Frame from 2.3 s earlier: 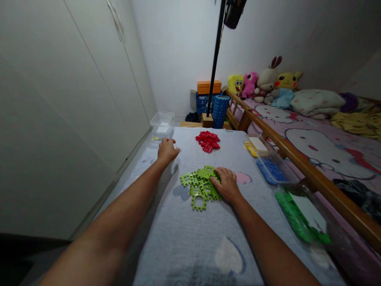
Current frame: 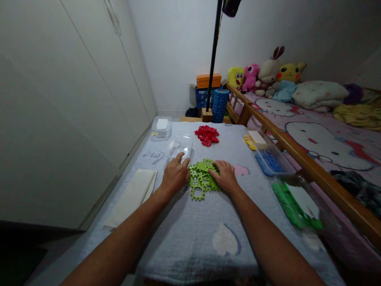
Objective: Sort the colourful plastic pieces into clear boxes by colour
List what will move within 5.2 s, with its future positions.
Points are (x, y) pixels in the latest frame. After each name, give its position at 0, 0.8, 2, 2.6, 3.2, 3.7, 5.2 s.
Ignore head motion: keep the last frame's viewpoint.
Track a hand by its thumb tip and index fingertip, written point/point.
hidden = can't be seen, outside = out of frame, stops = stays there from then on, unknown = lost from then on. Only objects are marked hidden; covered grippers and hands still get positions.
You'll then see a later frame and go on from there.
clear plastic box: (180, 149) (184, 150) (186, 152) (192, 149) (202, 145) (186, 156) (185, 157)
clear plastic lid: (180, 146) (184, 148) (186, 149) (192, 148) (202, 144) (186, 154) (185, 155)
left hand: (186, 169)/(189, 161) (185, 161)/(183, 155) (192, 165)/(190, 162) (187, 168)/(168, 152) (200, 173)/(180, 154) (196, 171)/(185, 157) (194, 168)/(184, 158)
right hand: (210, 170)/(211, 165) (213, 168)/(211, 165) (198, 144)/(200, 143) (205, 143)/(208, 141) (215, 143)/(219, 140) (197, 147)/(198, 144) (198, 155)/(194, 147)

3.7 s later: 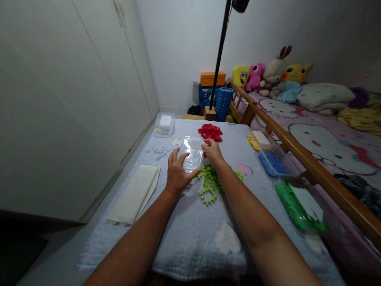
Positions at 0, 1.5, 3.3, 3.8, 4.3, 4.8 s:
clear plastic box: (190, 153) (190, 155) (191, 166) (189, 162) (193, 161) (195, 164)
clear plastic lid: (190, 152) (190, 152) (187, 160) (184, 157) (180, 155) (177, 154)
left hand: (200, 169)/(189, 155) (198, 166)/(188, 156) (166, 158)/(156, 150) (171, 156)/(171, 151) unknown
right hand: (201, 145)/(202, 142) (202, 153)/(198, 145) (204, 160)/(202, 152) (201, 161)/(199, 151) (204, 166)/(201, 158) (208, 166)/(206, 163)

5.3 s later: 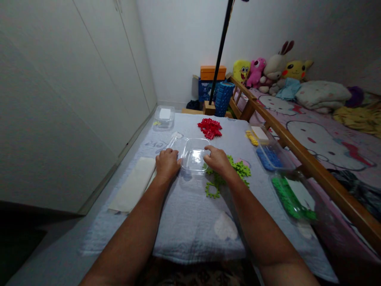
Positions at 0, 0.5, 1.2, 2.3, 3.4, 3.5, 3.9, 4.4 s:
solid lime green toothed tile: hidden hidden (229, 163) (201, 164) (203, 169) stops
small lime green toothed piece: hidden hidden hidden hidden hidden (236, 164) (223, 155) (201, 162)
left hand: (181, 159)/(178, 155) (174, 153)/(176, 151) (181, 155)/(180, 147) (185, 156)/(181, 151) stops
right hand: (207, 156)/(204, 148) (203, 153)/(205, 143) (222, 169)/(220, 161) (197, 168)/(201, 161) (237, 167)/(234, 160) (236, 167)/(233, 160) (224, 153)/(226, 153) (202, 160)/(200, 162)

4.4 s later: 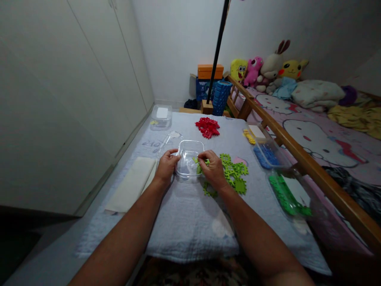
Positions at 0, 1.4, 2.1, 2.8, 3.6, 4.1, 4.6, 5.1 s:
small lime green toothed piece: (199, 161) (186, 166) stops
lime green toothed frame: hidden (223, 162) (200, 156) (194, 169) stops
right hand: (200, 159)/(198, 161) (225, 166)/(222, 165) (204, 156)/(207, 156) (213, 155)/(211, 155) (208, 171)/(208, 158) (208, 165)/(211, 154) (210, 169)/(212, 161) (209, 170)/(214, 166)

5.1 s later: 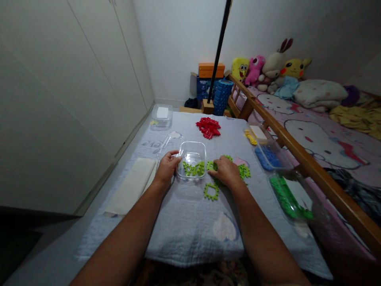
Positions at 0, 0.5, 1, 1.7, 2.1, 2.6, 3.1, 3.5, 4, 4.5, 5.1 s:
solid lime green toothed tile: (214, 166) (218, 157) (197, 170) (195, 171) (195, 171) (195, 171) (195, 171) hidden hidden hidden hidden
lime green toothed piece: hidden hidden hidden (215, 165) (213, 165) (213, 156) (206, 158) (198, 169) (197, 172) (193, 170) (190, 168)
right hand: (210, 171)/(215, 167) (219, 157)/(215, 151) (202, 169)/(195, 169) (213, 170)/(210, 161) (210, 171)/(210, 162) (211, 160)/(212, 155) (205, 163)/(206, 158) (196, 171)/(195, 167) (202, 171)/(201, 175) (199, 175)/(190, 169) (188, 183)/(182, 179)

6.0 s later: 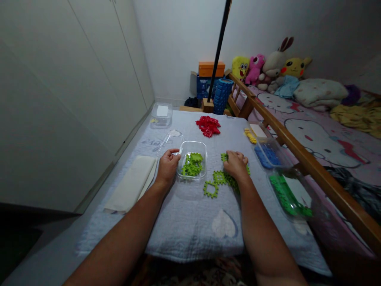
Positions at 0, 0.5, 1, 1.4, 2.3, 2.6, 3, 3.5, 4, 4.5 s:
lime green toothed piece: (226, 158) (225, 160) (199, 161) (195, 161) stops
lime green toothed square frame: (211, 189) (211, 189) (211, 189) (211, 189) (211, 189) (211, 189) (211, 189) (210, 177) (211, 174) (210, 157)
lime green toothed square frame: (220, 178) (220, 178) (220, 178) (220, 178) (220, 178) (220, 178) (215, 178) (217, 171) (217, 165) (218, 163)
right hand: (228, 162)/(225, 154) (226, 158)/(223, 154) (204, 159)/(203, 153) (201, 162)/(198, 158) (225, 171)/(228, 164) (221, 159)/(222, 153) (207, 189)/(210, 167) (206, 179)/(206, 171) (210, 177)/(208, 176) (209, 162)/(206, 160)

